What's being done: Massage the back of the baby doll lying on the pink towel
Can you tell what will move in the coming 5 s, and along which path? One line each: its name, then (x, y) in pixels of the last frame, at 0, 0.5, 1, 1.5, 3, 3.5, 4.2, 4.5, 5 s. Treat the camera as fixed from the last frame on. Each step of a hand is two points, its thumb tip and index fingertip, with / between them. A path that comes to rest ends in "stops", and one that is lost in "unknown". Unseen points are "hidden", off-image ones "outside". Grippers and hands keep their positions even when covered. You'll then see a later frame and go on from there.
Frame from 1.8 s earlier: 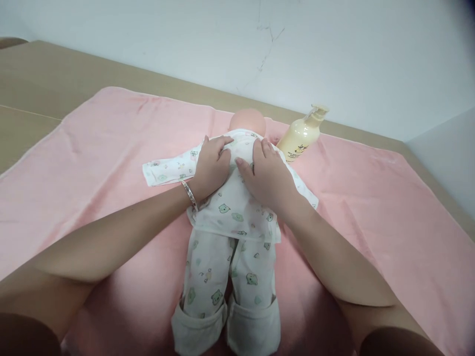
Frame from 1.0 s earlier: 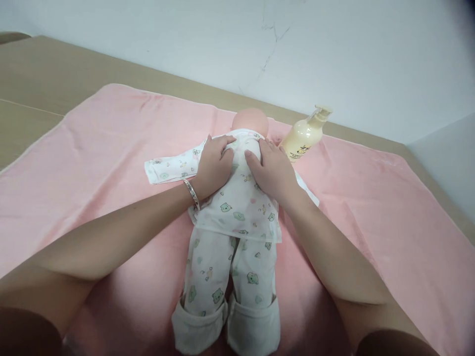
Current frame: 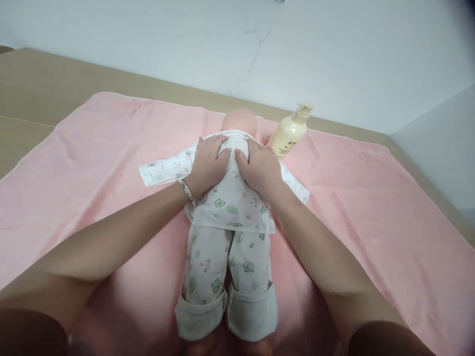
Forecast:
left hand: (226, 150)/(232, 141) (230, 148)/(230, 155) (235, 157)/(234, 157) (229, 147)/(224, 158) (231, 146)/(224, 157) (231, 146)/(226, 158) (232, 152)/(224, 162) stops
right hand: (238, 149)/(245, 144) (238, 155)/(246, 151) (248, 150)/(246, 158) (239, 157)/(244, 157) (244, 149)/(248, 158) (244, 149)/(246, 159) (244, 148)/(243, 154) stops

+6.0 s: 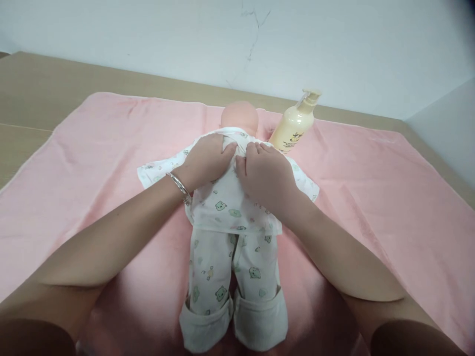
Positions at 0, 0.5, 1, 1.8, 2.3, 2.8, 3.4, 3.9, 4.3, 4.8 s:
left hand: (231, 145)/(225, 155) (232, 150)/(228, 161) (237, 155)/(228, 165) (229, 145)/(221, 155) (229, 145)/(222, 156) (229, 146)/(227, 156) (226, 146)/(228, 141) (226, 147)/(229, 140) (226, 146)/(230, 141) (228, 143)/(229, 138)
right hand: (240, 154)/(247, 155) (241, 154)/(248, 153) (245, 145)/(247, 150) (246, 151)/(247, 155) (245, 152)/(246, 156) (244, 144)/(247, 153) (248, 144)/(251, 123) (243, 149)/(233, 126) (242, 149)/(236, 121) (331, 98)/(347, 41)

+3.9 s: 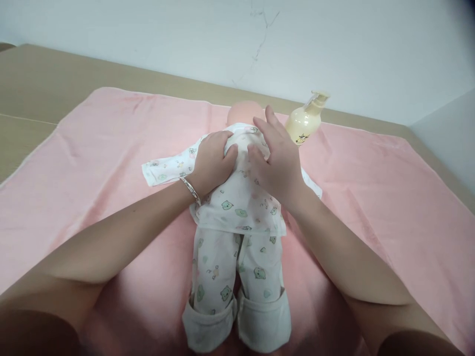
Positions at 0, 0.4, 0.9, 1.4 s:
left hand: (233, 146)/(235, 139) (232, 145)/(236, 140) (235, 142)/(235, 137) (304, 74)/(303, 96)
right hand: (250, 148)/(241, 125) (249, 148)/(244, 120) (342, 100)/(361, 43) (322, 107)/(326, 68)

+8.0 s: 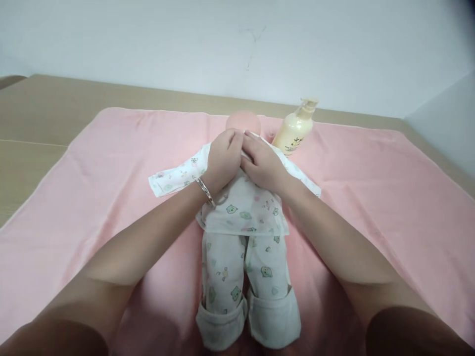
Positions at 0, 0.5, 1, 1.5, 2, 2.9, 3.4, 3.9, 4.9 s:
left hand: (238, 132)/(244, 146) (231, 148)/(240, 147) (228, 150)/(236, 147) (229, 149)/(236, 148) (238, 162)/(239, 171) (239, 146)/(231, 160) (236, 151)/(229, 159) (238, 147)/(231, 157) (238, 153)/(232, 165)
right hand: (237, 155)/(227, 142) (242, 156)/(249, 139) (245, 152)/(255, 146) (242, 153)/(241, 138) (247, 150)/(248, 154) (246, 160)/(252, 170) (248, 149)/(250, 157) stops

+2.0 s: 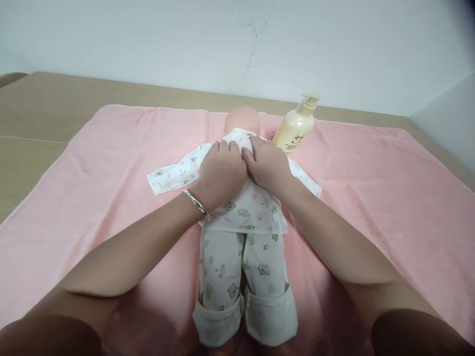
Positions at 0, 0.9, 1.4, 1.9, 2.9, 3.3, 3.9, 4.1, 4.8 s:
left hand: (237, 159)/(238, 168) (238, 143)/(230, 157) (235, 148)/(228, 157) (237, 144)/(230, 154) (237, 150)/(231, 162) (238, 149)/(230, 161) (237, 143)/(229, 155) (232, 161)/(232, 170) (236, 144)/(230, 154)
right hand: (247, 147)/(247, 151) (245, 157)/(250, 167) (247, 146)/(249, 155) (248, 146)/(251, 156) (247, 148)/(251, 154) (248, 149)/(252, 158) (245, 153)/(249, 162) (248, 150)/(251, 158) (244, 149)/(252, 138)

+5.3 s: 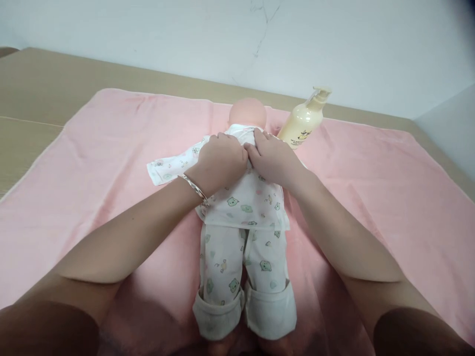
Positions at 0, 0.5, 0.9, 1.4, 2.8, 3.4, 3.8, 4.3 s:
left hand: (234, 155)/(233, 162) (239, 151)/(232, 161) (234, 142)/(229, 157) (242, 150)/(236, 153) (228, 136)/(226, 147) (228, 134)/(231, 144) (272, 90)/(279, 90) (297, 45)/(302, 74)
right hand: (250, 143)/(252, 142) (251, 137)/(256, 147) (250, 147)/(259, 155) (251, 135)/(256, 149) (245, 149)/(235, 137) (314, 96)/(311, 64) (353, 74)/(357, 42) (315, 103)/(300, 91)

